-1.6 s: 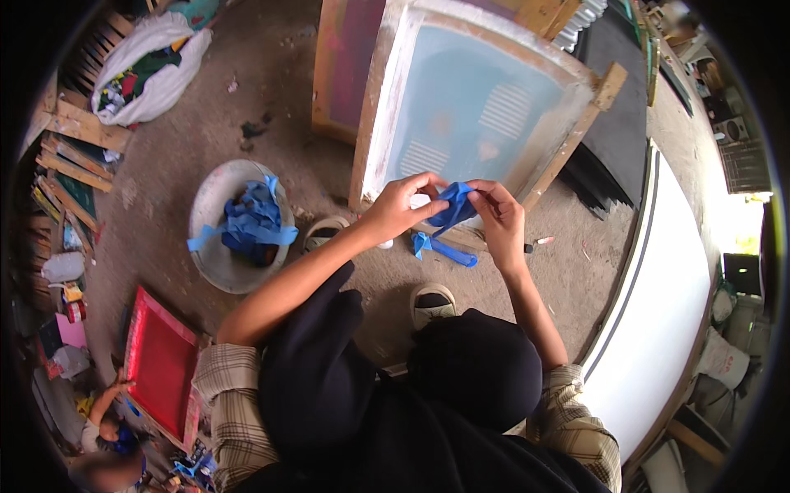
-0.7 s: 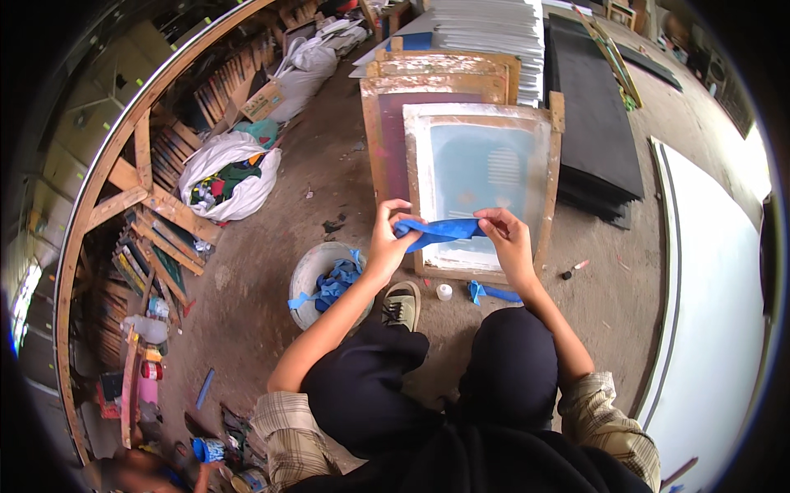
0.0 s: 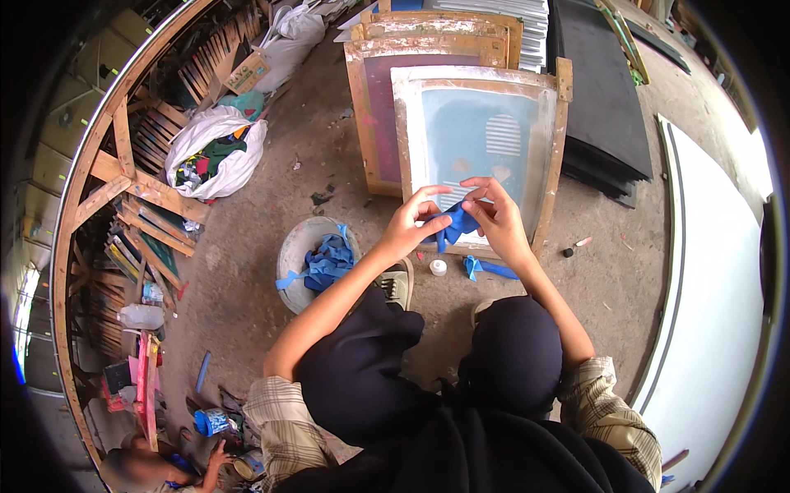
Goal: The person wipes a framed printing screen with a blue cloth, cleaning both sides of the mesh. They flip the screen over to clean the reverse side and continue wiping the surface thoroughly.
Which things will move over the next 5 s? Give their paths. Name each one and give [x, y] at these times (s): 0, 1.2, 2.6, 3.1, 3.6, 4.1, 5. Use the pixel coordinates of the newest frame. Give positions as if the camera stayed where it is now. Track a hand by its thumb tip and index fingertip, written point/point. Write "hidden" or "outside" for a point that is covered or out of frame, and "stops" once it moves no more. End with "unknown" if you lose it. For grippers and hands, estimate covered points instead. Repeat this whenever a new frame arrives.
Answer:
dark blue cloth: [456, 223] [445, 205] [482, 259] [469, 252] stops
small translucent plastic bottle: [438, 267] [438, 267] [438, 272] [450, 259] [456, 250] [445, 247] [441, 266]
left hand: [446, 214]/[447, 211] [426, 195]/[429, 182] [439, 285]/[442, 259] [451, 269]/[449, 250] [455, 260]/[448, 246] [449, 255]/[441, 239] [447, 276]/[447, 259]
right hand: [465, 206]/[464, 193] [467, 213]/[465, 191] [485, 245]/[484, 248] [470, 241]/[466, 240] [475, 245]/[472, 242] [486, 235]/[479, 235] [489, 241]/[481, 238]

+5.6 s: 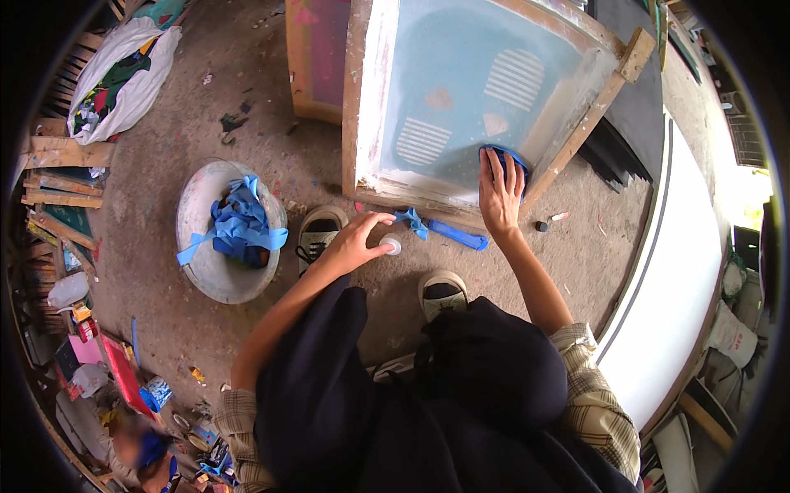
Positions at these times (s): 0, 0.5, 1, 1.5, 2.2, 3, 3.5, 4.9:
dark blue cloth: [506, 163] [507, 158] [510, 146] [510, 175] [495, 184] [486, 154] [491, 133] [452, 172]
left hand: [391, 248]/[393, 217] [390, 241]/[392, 211] [376, 220]/[373, 197] [374, 208]/[371, 186] stops
right hand: [488, 177]/[485, 150] [482, 176]/[486, 146] [489, 167]/[486, 133] [477, 198]/[482, 167] [466, 212]/[473, 179] [490, 160]/[489, 130] [485, 147]/[474, 117] [470, 182]/[442, 171]

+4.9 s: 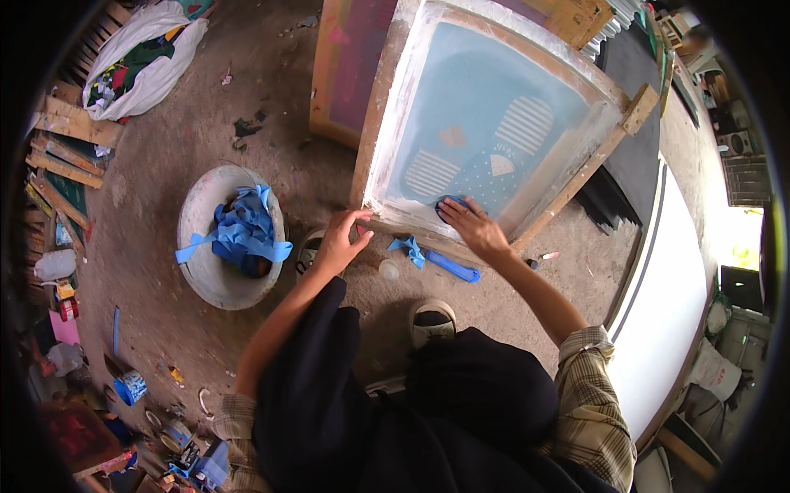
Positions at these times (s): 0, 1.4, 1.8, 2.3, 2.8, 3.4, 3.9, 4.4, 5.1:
dark blue cloth: [452, 206] [475, 201] [490, 220] [492, 236] stops
small light blue cloth scrap: [407, 249] [408, 255] [407, 223] [437, 216] [507, 173] [458, 169] [488, 152] [484, 170] [506, 153]
left hand: [369, 234]/[369, 213] [395, 249]/[402, 246] [396, 218]/[402, 215] [427, 210]/[429, 207] [377, 197]/[384, 194] [377, 198]/[384, 196] [370, 198]/[376, 196] stops
right hand: [468, 217]/[442, 204] [480, 224]/[464, 193] [453, 240]/[470, 210] [444, 218]/[447, 205] [511, 177]/[512, 162] [472, 193]/[465, 166] [498, 179]/[492, 153] [490, 197]/[484, 167] [469, 189]/[487, 154]

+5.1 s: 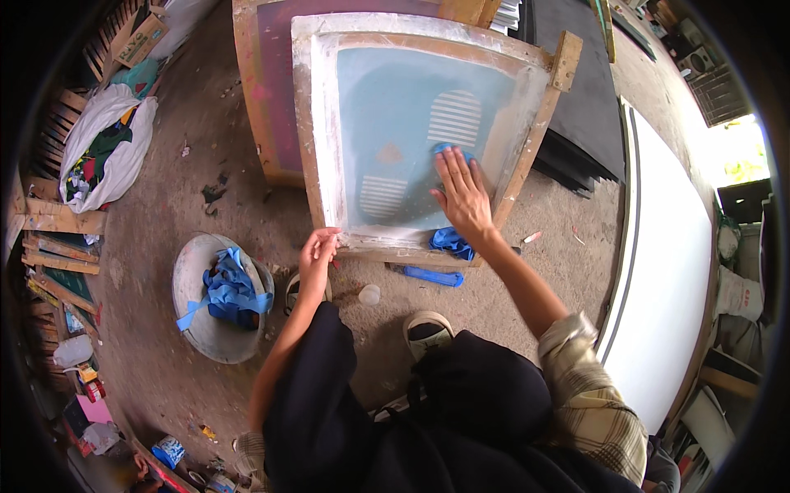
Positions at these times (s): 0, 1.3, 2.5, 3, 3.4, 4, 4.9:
small light blue cloth scrap: [449, 152] [409, 183] [429, 220] [453, 176] [435, 209] [456, 188] [415, 228]
left hand: [333, 236]/[339, 230] [342, 246]/[331, 226] [342, 245]/[331, 227] [339, 249]/[330, 232] [339, 255]/[332, 238] [340, 257]/[333, 240] [339, 248]/[331, 231]
right hand: [426, 197]/[432, 159] [421, 214]/[410, 186] [438, 240]/[421, 225] [422, 214]/[446, 181] [413, 249]/[430, 216] [422, 220]/[453, 193] [415, 268]/[413, 230]

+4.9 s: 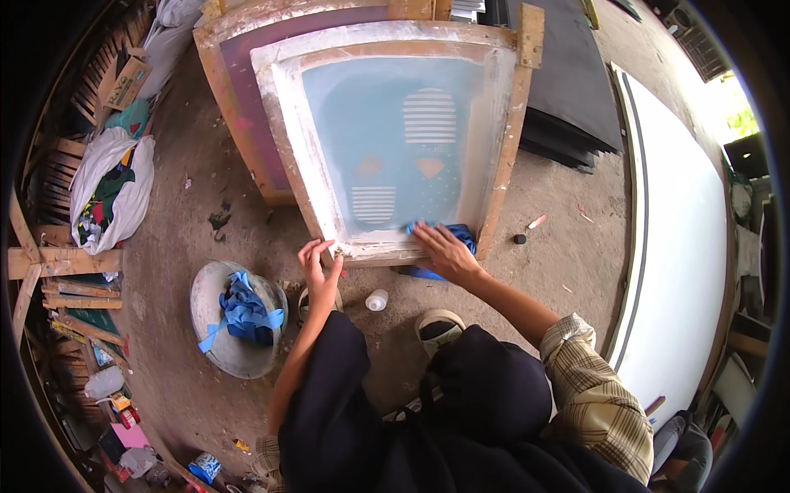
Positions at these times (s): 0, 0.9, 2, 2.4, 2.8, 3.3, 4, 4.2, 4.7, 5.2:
small light blue cloth scrap: [415, 228] [433, 189] [407, 230] [422, 225] [437, 213] [438, 198] [426, 145] [425, 145] [440, 176] [447, 167]
right hand: [420, 268]/[412, 231] [430, 222]/[430, 191] [425, 228]/[414, 223] [447, 222]/[434, 215] [457, 216]/[446, 207] [454, 196]/[447, 190] [444, 154]/[437, 143] [447, 156]/[436, 143] [468, 187]/[455, 175] [465, 179]/[458, 166]

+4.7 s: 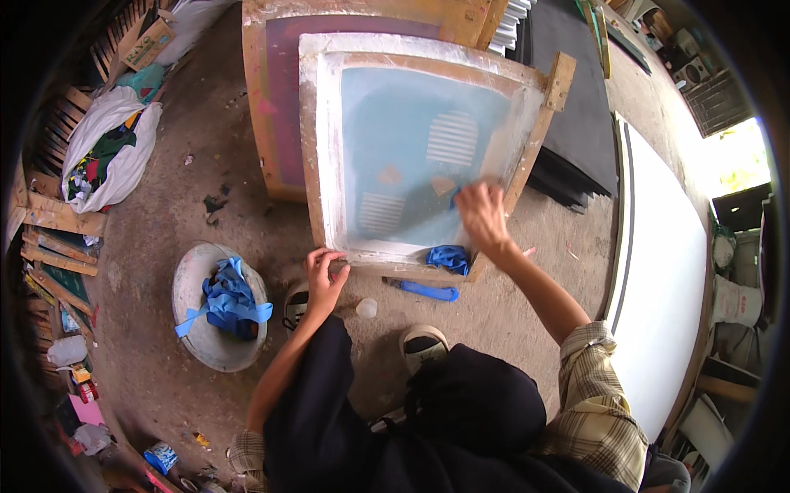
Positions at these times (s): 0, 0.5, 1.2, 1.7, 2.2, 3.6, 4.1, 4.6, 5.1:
dark blue cloth: [448, 258] [448, 258] [448, 258] [443, 256] [462, 247] [468, 215] [460, 222] [460, 229] [455, 248]
small light blue cloth scrap: [456, 196] [465, 189] [462, 191] [420, 268] stops
right hand: [474, 212]/[464, 199] [474, 204]/[469, 191] [478, 208]/[467, 194] [453, 263]/[452, 247] [465, 249]/[467, 240] [478, 197]/[470, 185] [470, 219]/[458, 208] [468, 225]/[458, 216] [461, 255]/[454, 244]

